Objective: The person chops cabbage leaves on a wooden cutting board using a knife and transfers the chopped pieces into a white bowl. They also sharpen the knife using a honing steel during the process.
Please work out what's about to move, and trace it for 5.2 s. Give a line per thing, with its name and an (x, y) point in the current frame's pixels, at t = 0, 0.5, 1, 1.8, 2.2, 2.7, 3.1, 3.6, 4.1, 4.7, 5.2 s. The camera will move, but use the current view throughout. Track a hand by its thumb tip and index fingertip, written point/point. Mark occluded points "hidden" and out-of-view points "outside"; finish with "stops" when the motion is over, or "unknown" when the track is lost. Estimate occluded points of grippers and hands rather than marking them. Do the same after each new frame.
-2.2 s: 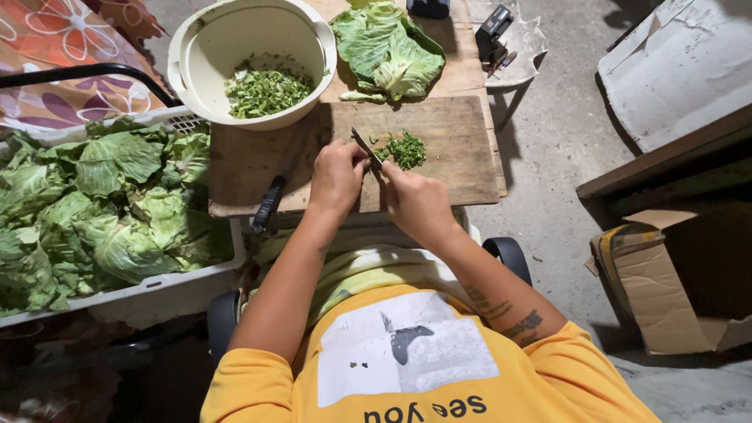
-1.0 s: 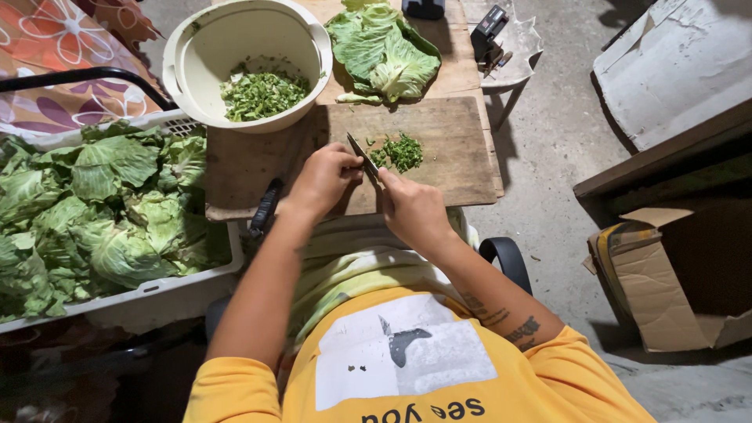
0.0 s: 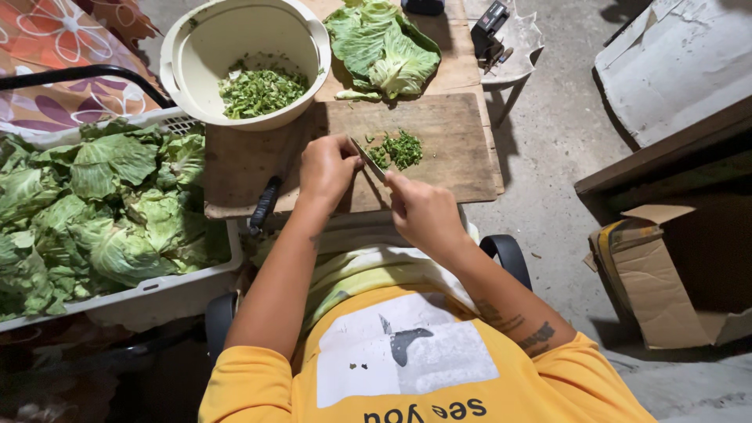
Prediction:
small orange-handled knife: (381, 174) (368, 159) (378, 176) (402, 158) (446, 151) (401, 164) (403, 159) (318, 82) (342, 104) (322, 101) (412, 105)
pile of chopped cabbage: (396, 150) (396, 150) (396, 150) (396, 150) (396, 150) (389, 150) (388, 150) (278, 75) hidden hidden hidden
left hand: (360, 159)/(356, 154) (359, 159)/(360, 156) (355, 159)/(351, 154) (350, 144)/(351, 141) (357, 166)/(330, 149) (389, 159)/(391, 132) (392, 151)/(392, 128) (272, 65)/(265, 38) (250, 90)/(255, 85) (262, 94)/(257, 94) (263, 72)/(269, 70)
right hand: (397, 198)/(387, 176) (379, 186)/(375, 161) (393, 199)/(383, 178) (416, 181)/(411, 160) (455, 168)/(456, 151) (407, 180)/(407, 161) (413, 175)/(410, 160) (326, 85)/(319, 80) (361, 99)/(354, 108) (338, 98)/(335, 95) (435, 116)/(427, 110)

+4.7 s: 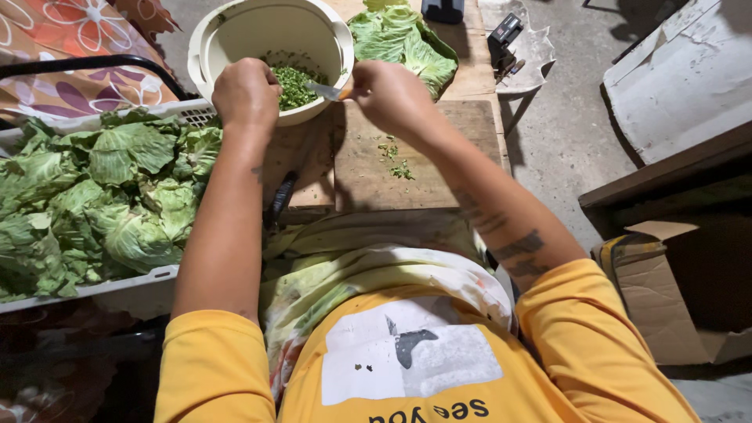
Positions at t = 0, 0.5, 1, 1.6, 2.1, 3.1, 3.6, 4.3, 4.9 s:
small orange-handled knife: (340, 94) (429, 101) (413, 128) (429, 111) (439, 129) (463, 148) (472, 152) (414, 186) (390, 180)
left hand: (279, 85)/(274, 84) (281, 63)/(288, 61) (344, 67)/(337, 63) (278, 76)/(268, 76) (377, 111)/(374, 90) (425, 186)/(384, 123) (427, 199)/(418, 148) (401, 179)/(394, 147) (379, 168)/(384, 149)
right hand: (356, 91)/(352, 89) (452, 114)/(444, 107) (436, 138)/(428, 128) (448, 119)/(442, 113) (461, 136)/(455, 128) (475, 165)/(472, 152) (487, 172)/(480, 152) (425, 205)/(425, 188) (400, 200)/(402, 186)

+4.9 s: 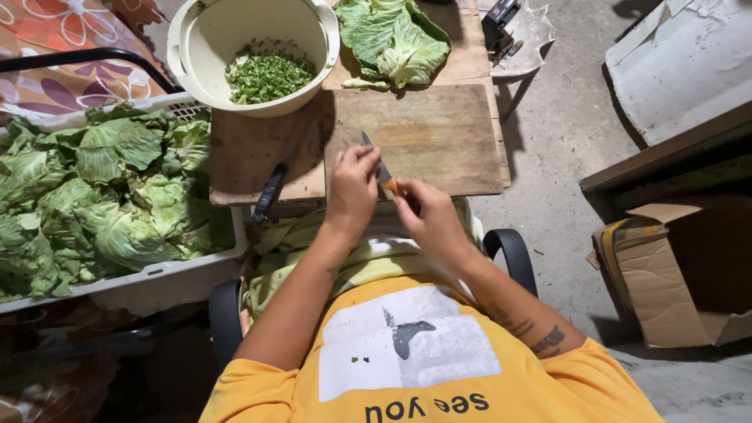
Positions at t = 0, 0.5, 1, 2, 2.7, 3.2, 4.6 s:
small orange-handled knife: (385, 179) (324, 74) (309, 60) (331, 73) (376, 54) (300, 48) (456, 151)
left hand: (374, 167)/(378, 148) (256, 29)/(257, 16) (263, 35)/(258, 21) (263, 68)/(266, 60) (317, 80)/(302, 57) (233, 38)/(267, 26) (283, 188)/(264, 177)
right hand: (396, 199)/(398, 185) (336, 97)/(332, 83) (319, 78)/(314, 70) (339, 68)/(339, 74) (397, 69)/(395, 58) (329, 73)/(318, 57) (470, 173)/(460, 162)

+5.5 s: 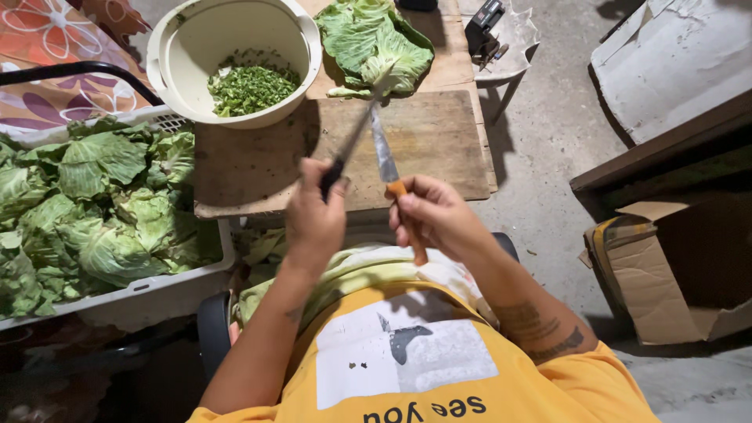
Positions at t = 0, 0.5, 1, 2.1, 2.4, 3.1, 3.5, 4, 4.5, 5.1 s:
small orange-handled knife: (392, 181) (398, 166) (406, 156) (417, 139) (403, 159) (423, 137) (411, 162) (409, 153) (434, 118) (441, 117)
long black-handled knife: (349, 146) (373, 150) (391, 150) (395, 144) (378, 136) (389, 140) (367, 130) (397, 142) stops
left hand: (346, 180)/(331, 172) (362, 178)/(346, 176) (372, 184)/(357, 182) (377, 183)/(363, 183) (365, 171)/(351, 175) (373, 178)/(366, 185) (362, 161)/(344, 163) (377, 173)/(358, 169) (376, 174)/(362, 179) (381, 179)/(367, 182)
right hand: (406, 201)/(395, 194) (411, 182)/(399, 179) (415, 168)/(403, 165) (420, 156)/(409, 152) (417, 181)/(406, 170) (434, 150)/(429, 135) (415, 184)/(402, 183) (419, 160)/(407, 162) (431, 140)/(423, 133) (442, 139)/(433, 129)

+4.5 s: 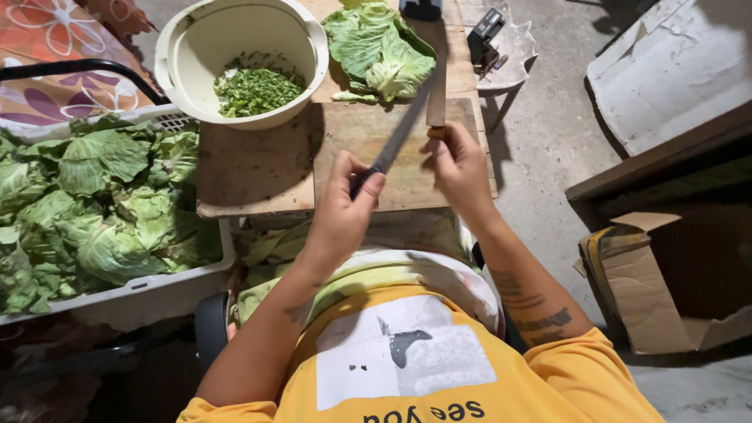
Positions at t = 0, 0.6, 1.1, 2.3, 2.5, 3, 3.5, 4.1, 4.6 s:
small orange-handled knife: (436, 122) (443, 121) (423, 136) (429, 136) (419, 156) (441, 131) (437, 129) (440, 128) (412, 156)
right hand: (433, 144)/(425, 136) (444, 142)/(435, 132) (438, 154)/(430, 144) (439, 158)/(426, 149) (424, 165)/(412, 169) (437, 147)/(428, 148) (437, 148)/(429, 142) (440, 147)/(430, 143) (425, 175)/(417, 163)

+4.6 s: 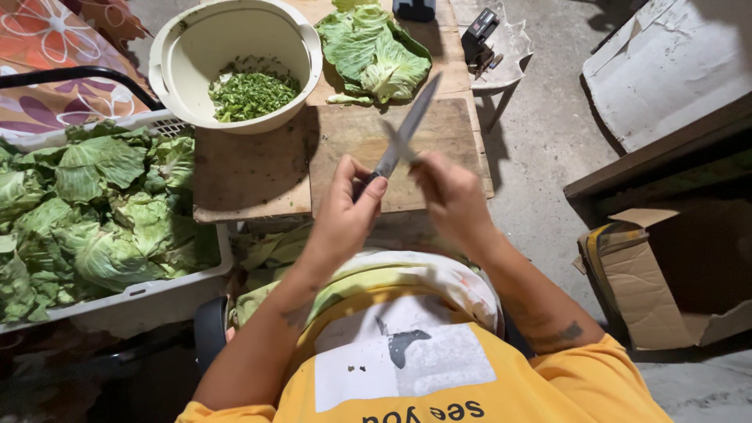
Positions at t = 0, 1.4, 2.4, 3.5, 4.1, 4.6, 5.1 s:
small orange-handled knife: (410, 157) (433, 142) (436, 136) (417, 149) (422, 157) (421, 143) (410, 165)
long black-handled knife: (399, 141) (409, 153) (400, 149) (398, 152) (376, 144) (386, 146) (385, 146)
left hand: (381, 176)/(369, 183) (388, 188)/(372, 189) (385, 190)/(375, 196) (380, 181)/(371, 188) (365, 176)/(354, 180) (376, 186)/(374, 190) (374, 178)/(363, 181)
right hand: (422, 176)/(415, 164) (430, 156)/(419, 160) (431, 154)/(426, 154) (426, 169)/(417, 162) (426, 174)/(419, 175) (432, 159)/(426, 145) (424, 182)/(416, 166)

